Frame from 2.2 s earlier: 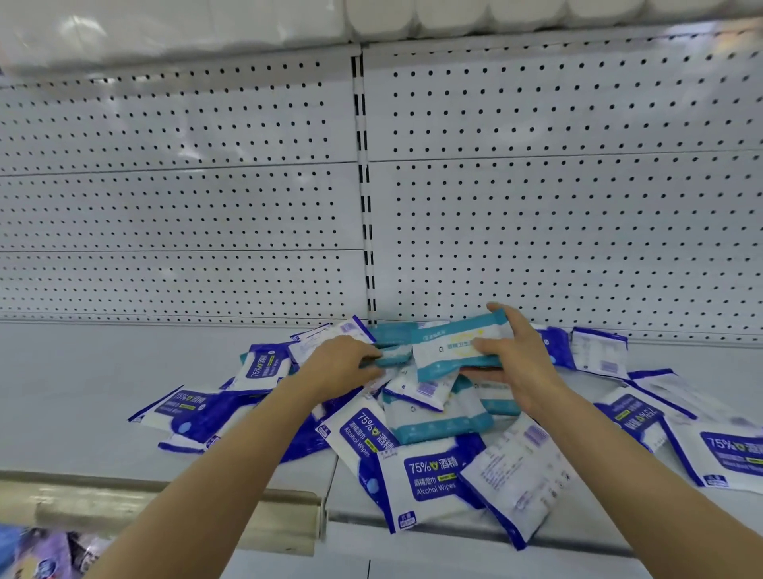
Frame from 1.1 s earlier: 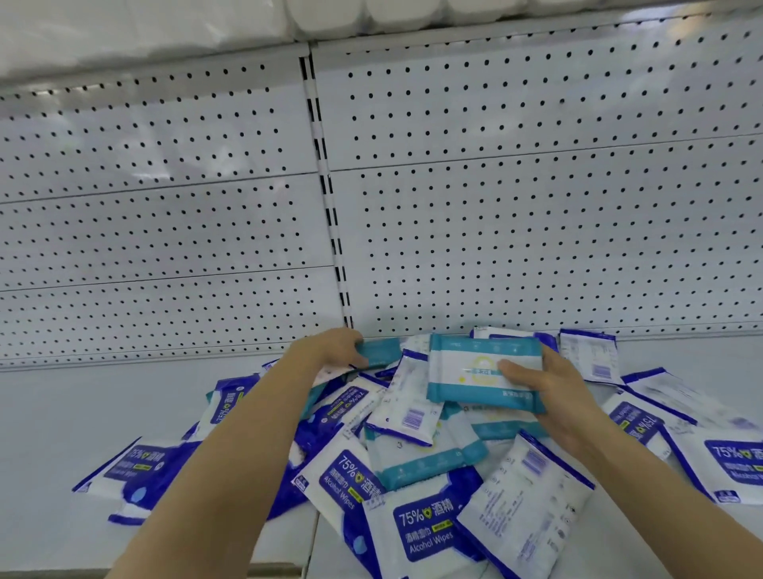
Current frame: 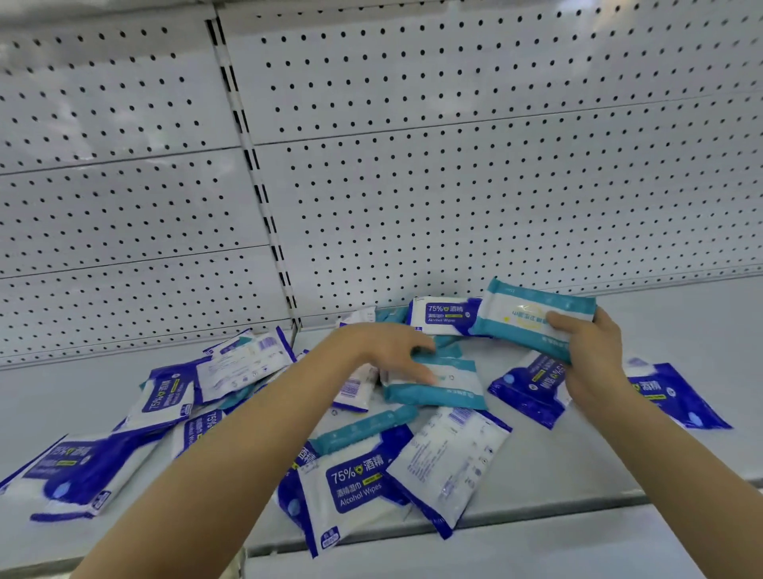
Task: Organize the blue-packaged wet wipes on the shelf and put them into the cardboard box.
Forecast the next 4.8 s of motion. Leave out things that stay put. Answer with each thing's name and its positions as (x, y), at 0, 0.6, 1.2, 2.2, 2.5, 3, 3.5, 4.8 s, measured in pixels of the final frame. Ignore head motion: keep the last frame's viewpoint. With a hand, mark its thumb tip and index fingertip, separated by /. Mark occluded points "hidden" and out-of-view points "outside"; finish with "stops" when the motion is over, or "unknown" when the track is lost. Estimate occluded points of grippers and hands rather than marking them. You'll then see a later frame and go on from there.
stack of teal wet wipe packs: (533, 319) (554, 308) (381, 397) (366, 401) (427, 376) (499, 360) (637, 382) hidden
stack of teal wet wipe packs: (434, 380) (451, 336) (288, 381) (290, 405) (287, 389) (334, 374) (437, 362) outside
left hand: (440, 382)/(435, 348) (449, 346)/(435, 321) (294, 389)/(281, 382) (297, 402)/(289, 400) (287, 392)/(282, 376) (327, 382)/(324, 360) (429, 377)/(401, 328) outside
right hand: (542, 311)/(555, 300) (568, 313)/(574, 302) (392, 385)/(384, 372) (369, 393)/(374, 379) (430, 367)/(436, 359) (517, 341)/(532, 327) (673, 371)/(711, 320) unknown

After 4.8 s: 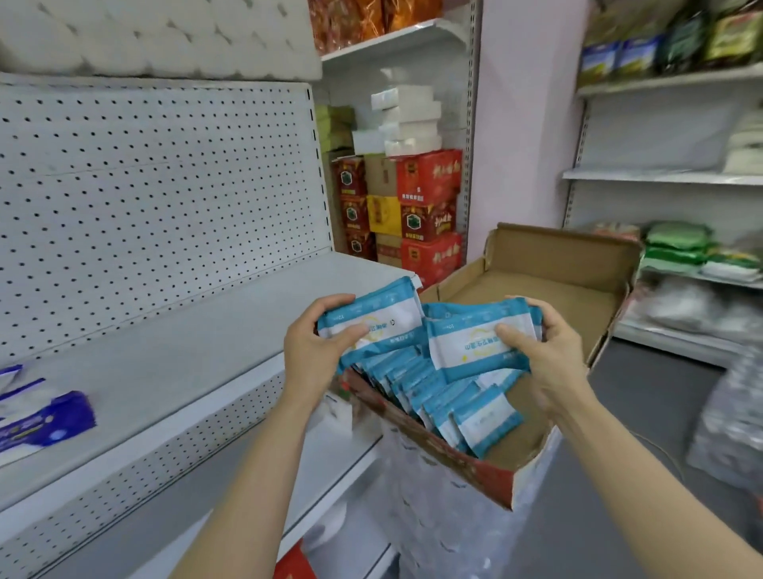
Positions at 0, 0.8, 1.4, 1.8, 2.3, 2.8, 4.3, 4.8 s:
stack of teal wet wipe packs: (480, 338) (520, 334) (520, 371) (519, 367) (529, 341) (532, 333) (530, 367) (532, 366)
stack of teal wet wipe packs: (372, 322) (482, 364) (503, 398) (498, 393) (496, 370) (504, 389) (497, 405) (499, 406)
left hand: (366, 329)/(354, 301) (465, 366)/(447, 355) (476, 407)/(456, 397) (470, 400)/(453, 394) (477, 388)/(450, 377) (478, 401)/(472, 410) (491, 435)/(467, 381) (509, 437)/(456, 390)
right hand: (497, 327)/(507, 305) (514, 329)/(515, 315) (508, 367)/(503, 358) (507, 360)/(512, 353) (513, 331)/(521, 327) (525, 332)/(515, 321) (520, 389)/(494, 358) (526, 406)/(482, 365)

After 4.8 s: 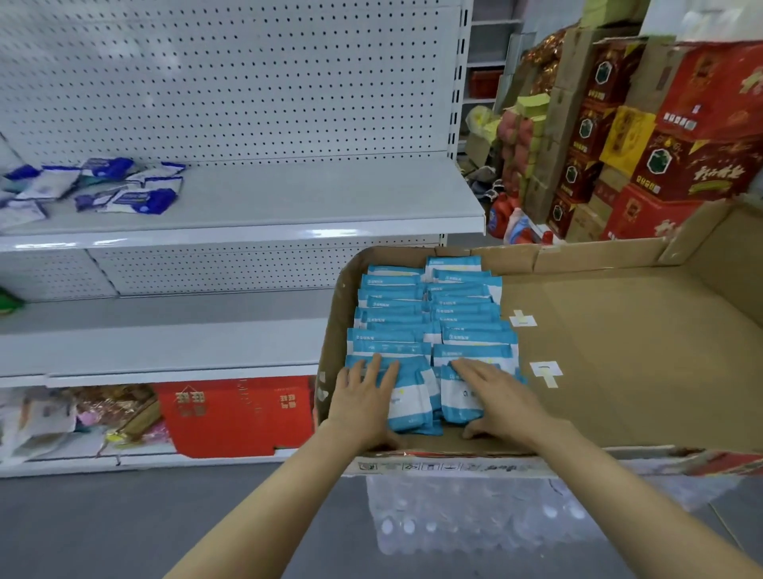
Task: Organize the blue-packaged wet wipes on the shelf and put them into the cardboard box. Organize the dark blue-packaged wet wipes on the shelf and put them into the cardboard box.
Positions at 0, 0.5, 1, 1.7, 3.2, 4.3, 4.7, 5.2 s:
stack of teal wet wipe packs: (396, 395) (373, 408) hidden hidden hidden hidden hidden hidden
stack of dark blue alcohol wipe packs: hidden hidden hidden hidden (150, 166) (123, 192) (108, 204) (137, 196)
left hand: (407, 435)/(396, 354) (285, 347)/(279, 321) (8, 333)/(9, 305) outside (105, 166)/(118, 168) (109, 185)/(119, 190) (94, 209)/(106, 189) (131, 186)/(140, 176)
right hand: (458, 429)/(451, 353) (337, 330)/(340, 318) (74, 301)/(79, 287) (42, 245)/(38, 241) (150, 162)/(169, 161) (94, 182)/(90, 176) (104, 190)/(118, 160) (122, 189)/(153, 187)

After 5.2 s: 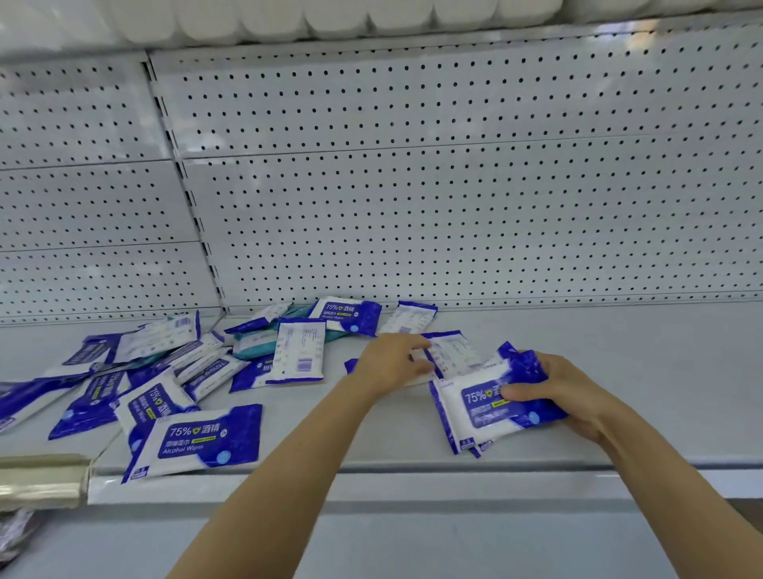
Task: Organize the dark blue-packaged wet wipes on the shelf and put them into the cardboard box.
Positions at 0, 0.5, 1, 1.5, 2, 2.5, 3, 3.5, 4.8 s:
stack of dark blue alcohol wipe packs: (497, 400) (524, 403) (504, 401) (509, 406) (503, 416) (494, 410) (463, 413) (458, 417) outside
stack of dark blue alcohol wipe packs: (449, 355) (452, 323) (403, 339) (390, 341) (404, 363) (393, 410) (372, 412) (380, 408) outside
left hand: (432, 360)/(428, 339) (444, 307)/(440, 321) (388, 330)/(373, 323) (383, 313)/(375, 291) (436, 363)/(442, 337) (405, 402)/(367, 387) (393, 402)/(354, 390) (385, 414)/(370, 395) outside
right hand: (505, 400)/(493, 373) (525, 399)/(517, 376) (504, 398)/(497, 377) (511, 404)/(505, 378) (505, 411)/(500, 386) (498, 403)/(491, 381) (468, 408)/(460, 392) (461, 406)/(470, 387) outside

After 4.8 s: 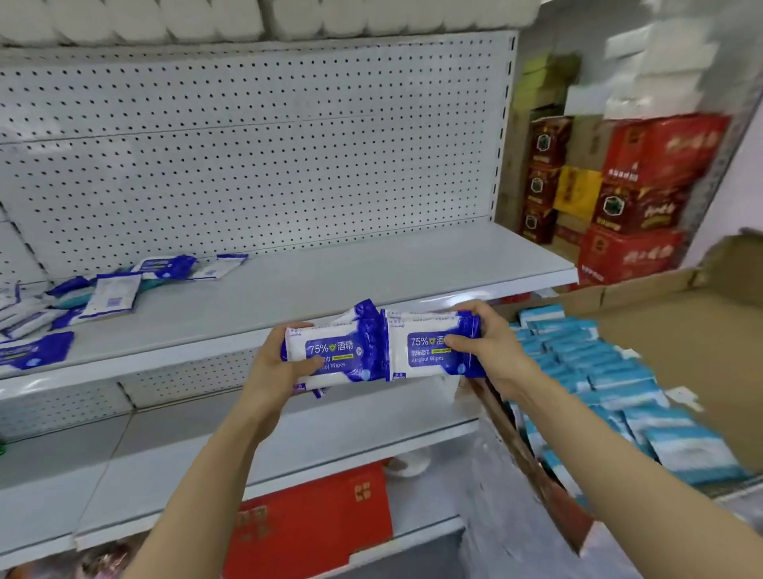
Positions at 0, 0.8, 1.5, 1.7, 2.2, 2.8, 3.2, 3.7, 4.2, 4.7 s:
stack of dark blue alcohol wipe packs: (433, 345) (708, 322) (683, 312) (661, 304) (633, 304) (638, 308) (648, 308) (648, 308) hidden hidden
stack of dark blue alcohol wipe packs: (336, 351) (609, 329) (606, 315) (600, 318) (594, 312) (608, 313) (604, 318) (604, 318) hidden hidden
left hand: (324, 360)/(313, 330) (597, 332)/(586, 316) (600, 312)/(589, 298) (598, 320)/(579, 293) (594, 314)/(576, 293) (613, 320)/(597, 293) (605, 325)/(592, 303) (490, 359)/(475, 338) (287, 426)/(269, 409) (132, 384)/(116, 372)
right hand: (443, 338)/(451, 314) (719, 319)/(725, 303) (689, 305)/(690, 295) (667, 299)/(667, 289) (640, 311)/(637, 286) (645, 327)/(640, 296) (630, 303)/(627, 289) (533, 335)/(523, 322) (332, 379)/(325, 372) (190, 341)/(188, 336)

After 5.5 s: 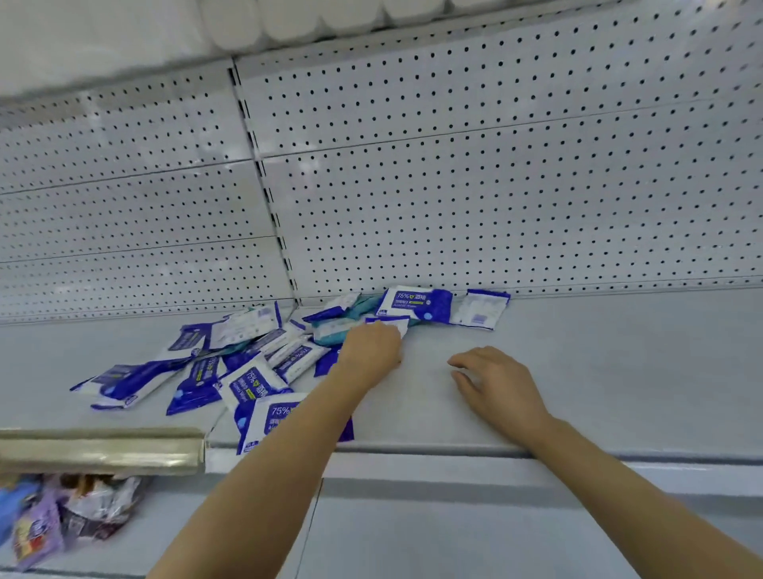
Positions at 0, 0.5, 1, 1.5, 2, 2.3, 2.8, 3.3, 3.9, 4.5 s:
stack of dark blue alcohol wipe packs: (386, 331) (422, 334) (471, 349) (504, 316) (556, 327) (554, 330) (523, 344) (532, 352) (545, 359) (569, 327)
dark blue alcohol wipe pack: (415, 303) (415, 303) (423, 305) (504, 311) (560, 321) (558, 325) (528, 338) (536, 345) (549, 353) (574, 322)
small dark blue alcohol wipe pack: (480, 308) (480, 308) (480, 308) (477, 305) (473, 301) (465, 304) (463, 364) stops
dark blue alcohol wipe pack: hidden hidden (351, 353) (351, 353) (351, 353) (351, 353) (362, 354) (387, 369) (380, 383) (468, 340)
dark blue alcohol wipe pack: (293, 421) (293, 421) (293, 421) (293, 421) (293, 421) (293, 421) (293, 421) (293, 421) (326, 445) (298, 423)
left hand: (391, 336)/(386, 334) (403, 316)/(410, 317) (421, 304)/(396, 296) (461, 300)/(470, 312) (480, 322)/(476, 327) (434, 310)/(442, 312) (366, 357)/(366, 356) (389, 367)/(366, 362) (387, 381)/(395, 346) (448, 346)/(438, 342)
right hand: (459, 372)/(453, 364) (437, 337)/(441, 321) (478, 349)/(485, 338) (511, 310)/(516, 302) (565, 322)/(580, 298) (561, 324)/(570, 311) (529, 337)/(539, 322) (538, 344)/(548, 329) (551, 350)/(557, 335) (574, 324)/(583, 309)

